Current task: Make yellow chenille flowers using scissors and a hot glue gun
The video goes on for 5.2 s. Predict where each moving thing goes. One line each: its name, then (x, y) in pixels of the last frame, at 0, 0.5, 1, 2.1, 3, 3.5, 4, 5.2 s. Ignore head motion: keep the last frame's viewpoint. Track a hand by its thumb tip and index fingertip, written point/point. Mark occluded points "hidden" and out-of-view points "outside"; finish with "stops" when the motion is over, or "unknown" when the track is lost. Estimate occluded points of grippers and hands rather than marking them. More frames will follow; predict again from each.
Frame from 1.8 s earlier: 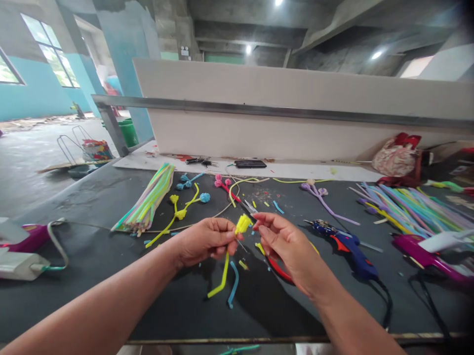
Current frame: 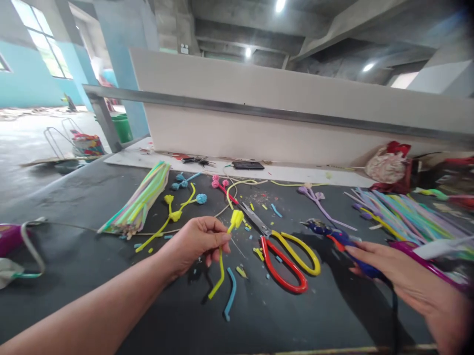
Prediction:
blue hot glue gun: (332, 246) (312, 236) (302, 240) (296, 231) (296, 230) (290, 236) (298, 231) (306, 245)
left hand: (232, 235)/(226, 240) (233, 236)/(222, 240) (231, 232)/(221, 235) (234, 238)/(223, 240) (231, 230)/(230, 240) (232, 231)/(230, 242) (232, 237)/(236, 245) (227, 234)/(231, 242)

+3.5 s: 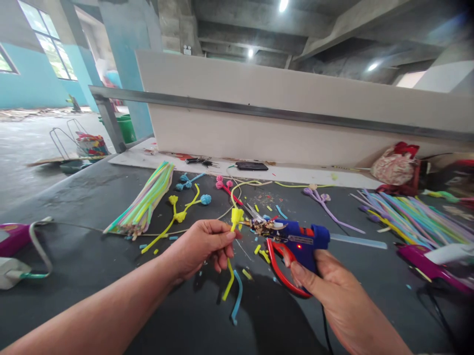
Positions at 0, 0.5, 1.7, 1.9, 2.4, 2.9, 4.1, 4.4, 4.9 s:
blue hot glue gun: (299, 240) (309, 235) (318, 250) (309, 251) (305, 252) (305, 250) (309, 248) (313, 248) (302, 251)
left hand: (239, 234)/(237, 245) (239, 240)/(243, 248) (235, 236)/(238, 245) (234, 236)/(239, 245) (233, 235)/(237, 244) (237, 236)/(237, 247) (237, 238)/(239, 247) (238, 235)/(236, 245) (227, 237)/(227, 249)
right hand: (288, 256)/(279, 244) (298, 251)/(292, 251) (290, 259)/(290, 264) (286, 260)/(282, 253) (284, 262)/(279, 250) (284, 259)/(277, 248) (287, 256)/(279, 243) (289, 256)/(282, 243) (285, 256)/(277, 246)

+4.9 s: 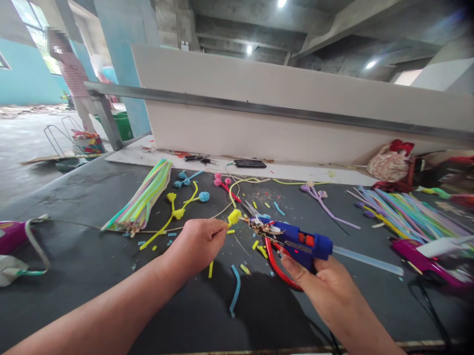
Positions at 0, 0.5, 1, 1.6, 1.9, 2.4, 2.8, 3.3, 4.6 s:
yellow chenille flower with stem: (233, 220) (229, 214) (234, 218) (231, 220) (237, 227) (236, 224) (239, 226) (243, 235) (244, 245)
blue hot glue gun: (299, 244) (315, 239) (308, 243) (356, 247) (357, 255) stops
small yellow chenille snippet: hidden hidden hidden hidden hidden hidden (249, 219) (258, 239) (255, 247)
left hand: (225, 233)/(226, 244) (229, 224)/(229, 234) (230, 227)/(230, 238) (230, 230)/(230, 241) (234, 239)/(233, 248) (231, 234)/(232, 244) (234, 238)/(234, 248) (240, 243)/(238, 256) (241, 253)/(241, 265)
right hand: (283, 250)/(275, 241) (291, 251)/(282, 240) (285, 253)/(281, 253) (351, 244)/(353, 261) (347, 242)/(355, 255) (240, 234)/(234, 233) (254, 223)/(250, 229) (276, 236)/(268, 246) (268, 246)/(257, 252)

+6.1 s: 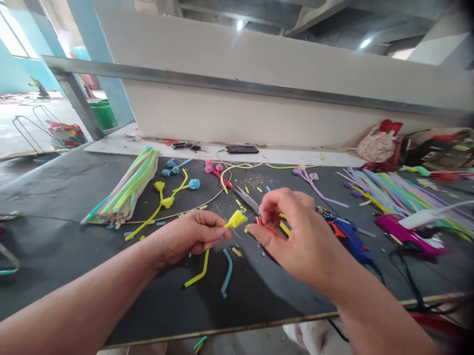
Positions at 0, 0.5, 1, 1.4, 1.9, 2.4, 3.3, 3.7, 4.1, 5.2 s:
yellow chenille flower with stem: (233, 223) (227, 212) (230, 219) (232, 224) (231, 223) (231, 225) (231, 220) (232, 217) (232, 214) (231, 220)
small yellow chenille snippet: (247, 230) (246, 229) (250, 215) (242, 226) (238, 217) hidden hidden hidden hidden hidden
left hand: (228, 231)/(230, 240) (224, 222)/(226, 230) (226, 228)/(229, 236) (229, 233)/(231, 243) (227, 231)/(230, 241) (224, 239)/(230, 246) (227, 229)/(230, 237) (224, 228)/(229, 234) (228, 215)/(228, 235) (231, 222)/(224, 242)
right hand: (254, 223)/(261, 217) (257, 226)/(248, 231) (258, 211)/(251, 215) (246, 213)/(248, 210) (243, 212)/(248, 214) (241, 213)/(242, 215) (246, 208)/(246, 195) (241, 215)/(242, 200) (244, 211)/(244, 197) (237, 214)/(237, 202)

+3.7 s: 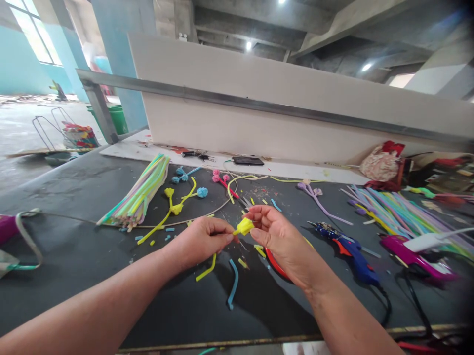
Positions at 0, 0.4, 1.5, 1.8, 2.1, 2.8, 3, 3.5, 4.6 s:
yellow chenille flower with stem: (241, 229) (242, 226) (240, 232) (238, 225) (232, 214) (256, 214) (296, 204) (291, 209) (252, 228)
short bent blue chenille stem: (236, 282) (236, 282) (236, 282) (236, 282) (236, 282) (253, 274) (268, 278) stops
left hand: (233, 239)/(237, 245) (238, 226)/(236, 246) (241, 234)/(232, 253) (237, 226)/(233, 246) (237, 225)/(231, 242) (245, 239)/(246, 224) (226, 222)/(229, 223) (261, 251)/(263, 258) (242, 222)/(237, 226)
right hand: (252, 228)/(252, 213) (254, 224)/(254, 210) (247, 226)/(246, 215) (271, 208)/(264, 204) (257, 217)/(259, 230) (257, 218)/(259, 221) (292, 207)/(299, 212) (299, 216)/(298, 220) (262, 239)/(259, 248)

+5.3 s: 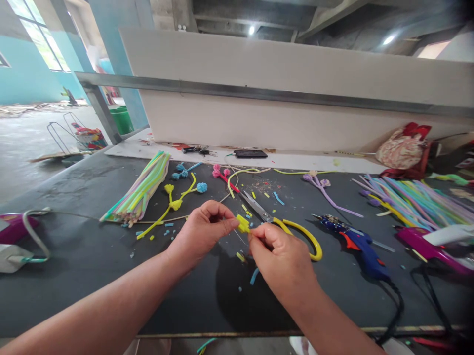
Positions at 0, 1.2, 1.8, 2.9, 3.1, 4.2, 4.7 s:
yellow chenille flower with stem: (244, 226) (244, 224) (257, 212) hidden hidden (286, 198) (250, 216)
left hand: (239, 221)/(232, 222) (236, 226)/(236, 223) (176, 181)/(176, 184) (174, 185)/(177, 186) (178, 187)/(180, 190) (273, 190)/(272, 186) (217, 192)/(215, 189)
right hand: (255, 238)/(250, 246) (254, 236)/(247, 242) (263, 221)/(261, 223) unknown

